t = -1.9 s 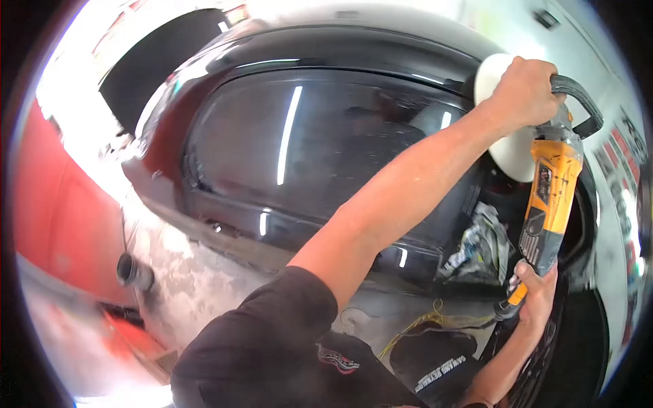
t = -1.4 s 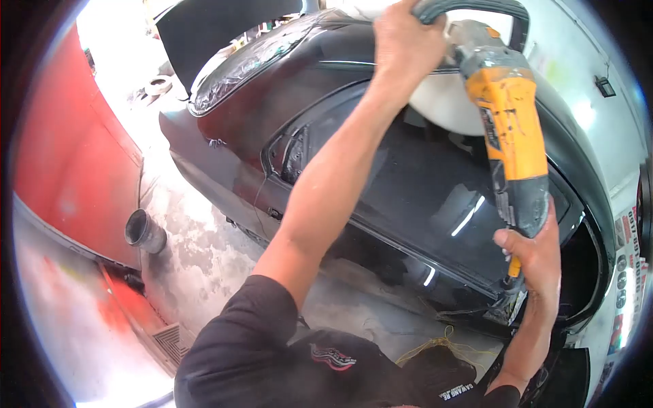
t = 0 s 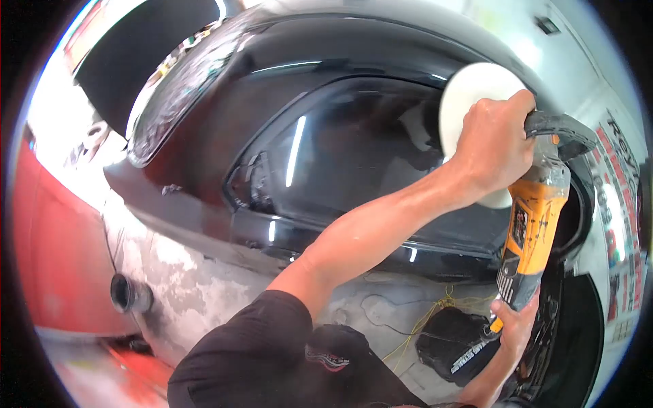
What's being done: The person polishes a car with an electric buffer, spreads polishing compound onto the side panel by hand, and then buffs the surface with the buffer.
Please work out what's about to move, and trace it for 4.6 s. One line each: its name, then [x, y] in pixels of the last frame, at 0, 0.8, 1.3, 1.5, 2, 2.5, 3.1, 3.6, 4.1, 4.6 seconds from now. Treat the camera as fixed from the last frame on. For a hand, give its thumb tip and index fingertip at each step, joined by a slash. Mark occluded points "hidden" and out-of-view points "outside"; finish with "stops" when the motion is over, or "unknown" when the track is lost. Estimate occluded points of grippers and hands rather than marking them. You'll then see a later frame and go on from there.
orange electric buffer with white pad: [533, 204] [426, 8] outside [283, 44] [173, 209] [315, 168] [248, 239] [365, 227] [217, 244] [403, 65]
left hand: [524, 130]/[522, 119] outside outside/[200, 4] [192, 61]/[179, 57] [131, 222]/[135, 229] [212, 113]/[196, 116] [171, 230]/[163, 231] [270, 177]/[251, 175] [155, 240]/[145, 242] outside
right hand: [494, 302]/[524, 266] [533, 275]/[578, 176] [458, 154]/[534, 53] [408, 304]/[539, 135] [231, 287]/[244, 205] [334, 311]/[403, 246] [295, 318]/[327, 258] [342, 328]/[397, 288] [260, 324]/[289, 264] [356, 286]/[429, 186]

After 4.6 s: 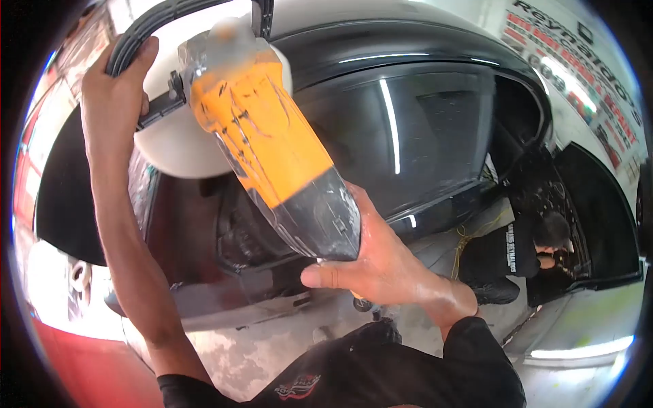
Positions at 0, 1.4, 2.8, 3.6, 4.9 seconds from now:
orange electric buffer with white pad: [250, 122] [528, 98] [564, 95] [562, 73] [592, 110]
left hand: [158, 42]/[151, 47] [524, 38]/[509, 24] [563, 57]/[558, 51] [563, 24]/[555, 22] [587, 88]/[585, 86]
right hand: [306, 277]/[329, 179] [527, 171]/[518, 141] [570, 133]/[555, 116] [576, 121]/[563, 102] [601, 146]/[599, 134]

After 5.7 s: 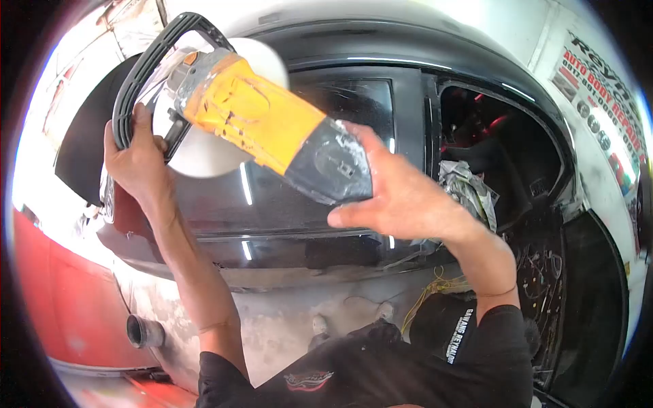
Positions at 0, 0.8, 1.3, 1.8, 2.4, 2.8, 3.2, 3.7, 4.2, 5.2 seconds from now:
orange electric buffer with white pad: [245, 112] [518, 125] [523, 119] hidden hidden hidden hidden hidden hidden [59, 315]
left hand: [141, 103]/[142, 109] [508, 67]/[499, 57] [474, 15]/[440, 1] unknown
right hand: [336, 213]/[349, 131] [513, 215]/[525, 192] [524, 241]/[532, 181] [507, 311]/[495, 76] [630, 219]/[629, 176] unknown

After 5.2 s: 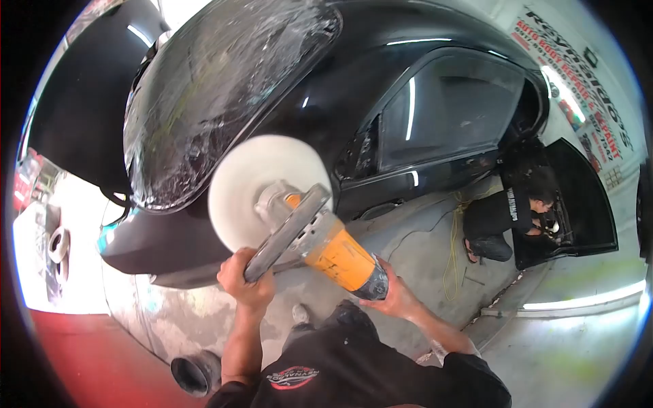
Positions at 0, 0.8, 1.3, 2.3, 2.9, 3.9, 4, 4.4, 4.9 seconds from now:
orange electric buffer with white pad: [324, 245] [396, 175] [502, 88] outside outside [528, 31] [533, 36] [545, 48] [483, 2]
left hand: [264, 256]/[255, 253] [363, 144]/[364, 133] [492, 35]/[489, 23] outside outside unknown
right hand: [361, 304]/[376, 255] [393, 259]/[412, 220] [488, 170]/[498, 146] [546, 55]/[549, 28] [541, 47]/[541, 20] unknown

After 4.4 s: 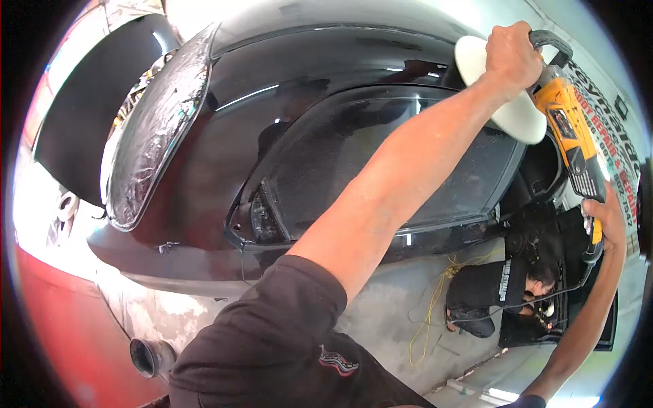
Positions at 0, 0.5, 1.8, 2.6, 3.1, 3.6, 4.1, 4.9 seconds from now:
orange electric buffer with white pad: [559, 107] [378, 27] [585, 150] [451, 147] [543, 169] [580, 179] [587, 171] [586, 126]
left hand: [533, 52]/[526, 46] outside [584, 111]/[580, 104] [382, 128]/[383, 132] [551, 126]/[556, 127] [588, 152]/[589, 144] [593, 137]/[592, 131] [582, 70]/[574, 58]
right hand: [585, 204]/[591, 171] [505, 143]/[490, 60] [581, 199]/[579, 180] [480, 217]/[474, 162] [526, 232]/[528, 199] [560, 218]/[562, 207] [573, 212]/[576, 198] [588, 175]/[586, 166]

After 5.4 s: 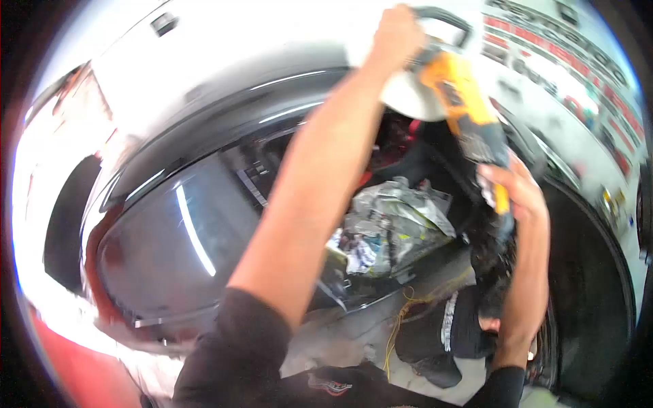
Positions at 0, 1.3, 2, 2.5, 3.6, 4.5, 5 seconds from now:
orange electric buffer with white pad: [451, 87] [208, 180] [92, 298] [88, 288] [72, 302] [125, 356] [133, 359]
left hand: [423, 27]/[408, 23] [151, 167]/[142, 165] [79, 307]/[79, 307] [76, 297]/[73, 295] [72, 302]/[73, 304] [104, 351]/[105, 353] [117, 345]/[119, 343]
right hand: [481, 171]/[482, 152] [286, 274]/[318, 209] [119, 320]/[107, 284] [117, 314]/[106, 275] [87, 332]/[76, 297] [149, 384]/[147, 361] outside

